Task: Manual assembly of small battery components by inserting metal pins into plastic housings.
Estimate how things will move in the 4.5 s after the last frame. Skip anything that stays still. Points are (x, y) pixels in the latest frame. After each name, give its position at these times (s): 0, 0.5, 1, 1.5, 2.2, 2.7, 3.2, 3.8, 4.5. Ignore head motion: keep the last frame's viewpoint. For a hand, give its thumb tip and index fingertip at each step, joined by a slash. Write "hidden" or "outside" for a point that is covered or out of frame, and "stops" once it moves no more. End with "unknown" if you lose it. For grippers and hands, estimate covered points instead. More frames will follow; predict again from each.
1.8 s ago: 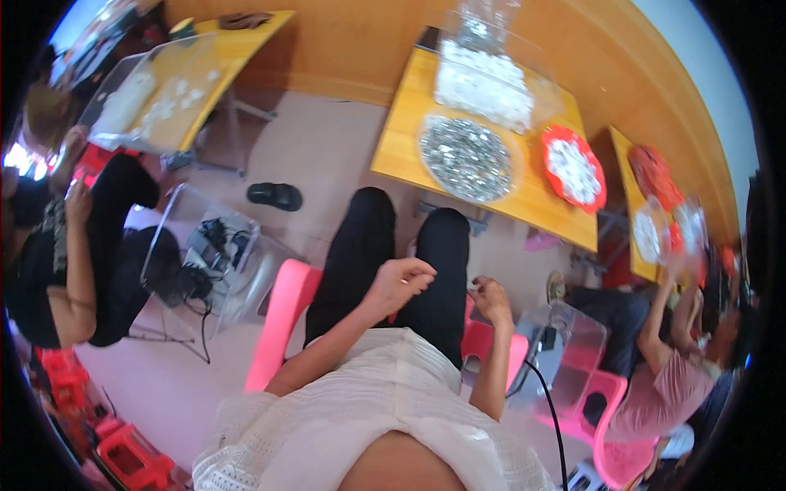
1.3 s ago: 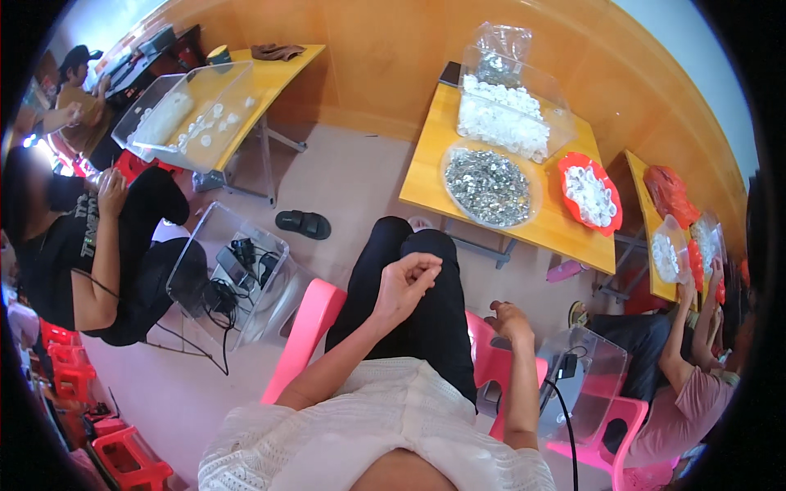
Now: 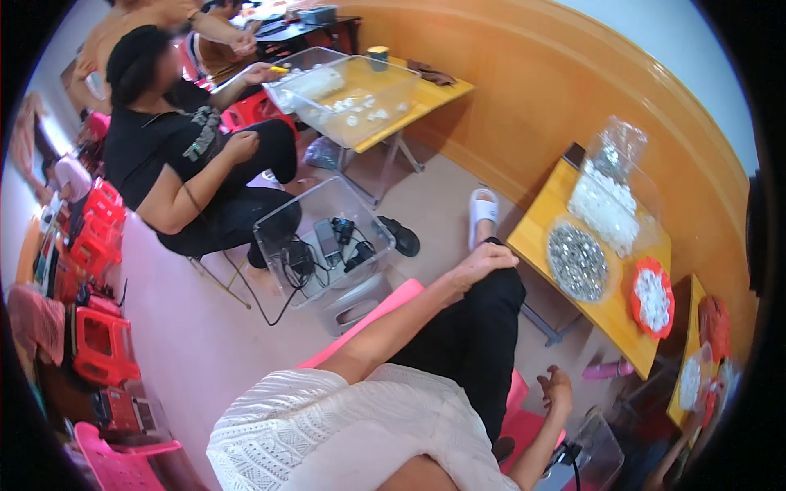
round white plastic housing: hidden hidden hidden hidden (631, 204) (595, 244) stops
small silver metal pin: hidden hidden hidden hidden hidden hidden hidden (581, 283) (593, 263)
left hand: (516, 261)/(512, 271) (494, 259)/(494, 260) (578, 179)/(577, 175) (574, 194)/(577, 199) (582, 206)/(588, 211) (592, 234)/(599, 238) (589, 229)/(595, 228) (586, 231)/(594, 234) (585, 225)/(592, 237)
right hand: (538, 380)/(548, 373) (531, 372)/(534, 366) (644, 215)/(644, 216) (618, 229)/(620, 227) (632, 199)/(633, 201) (601, 241)/(601, 238) (590, 291)/(591, 285) (580, 289)/(582, 284) (596, 270)/(600, 266)

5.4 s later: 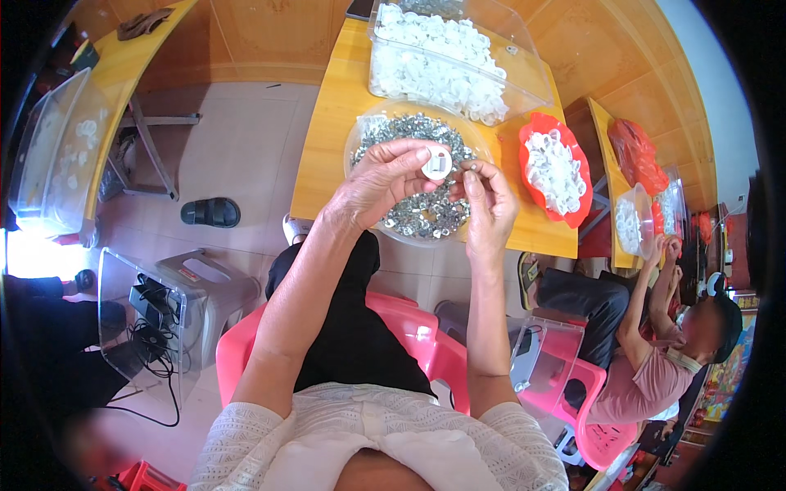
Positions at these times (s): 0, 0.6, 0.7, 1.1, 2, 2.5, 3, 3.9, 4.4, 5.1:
round white plastic housing: (436, 162) (434, 158) (434, 160) (436, 163) (443, 174) (443, 175) (445, 175) (450, 189) stops
small silver metal pin: (463, 173) (465, 166) (465, 168) (468, 172) (442, 179) (444, 179) (444, 178) (451, 189) stops
left hand: (422, 148)/(441, 147) (418, 144)/(435, 148) (418, 145)/(433, 149) (418, 144)/(438, 155) (434, 167)/(441, 165) (432, 167)/(440, 162) (432, 165)/(443, 161) (442, 178)/(452, 177) (441, 179)/(450, 176) (446, 177)/(453, 168)
right hand: (465, 174)/(464, 165) (467, 175)/(469, 161) (469, 173)/(471, 161) (470, 177)/(469, 169) (442, 188)/(452, 176) (448, 191)/(455, 180) (448, 187)/(454, 182) (450, 193)/(465, 181) (446, 189)/(463, 178) (455, 193)/(465, 182)

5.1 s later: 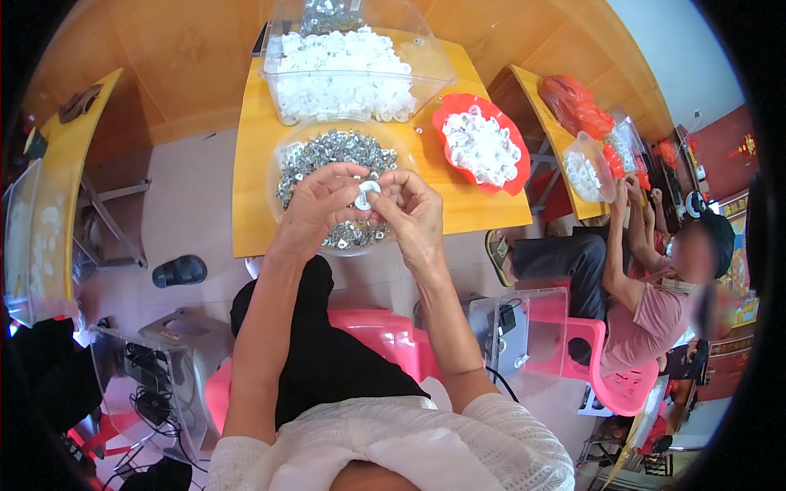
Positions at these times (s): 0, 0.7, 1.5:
left hand: (356, 184)/(364, 173) (331, 163)/(350, 161) (305, 152)/(324, 148)
right hand: (370, 196)/(377, 183) (500, 113)/(505, 109) (383, 81)/(384, 74)

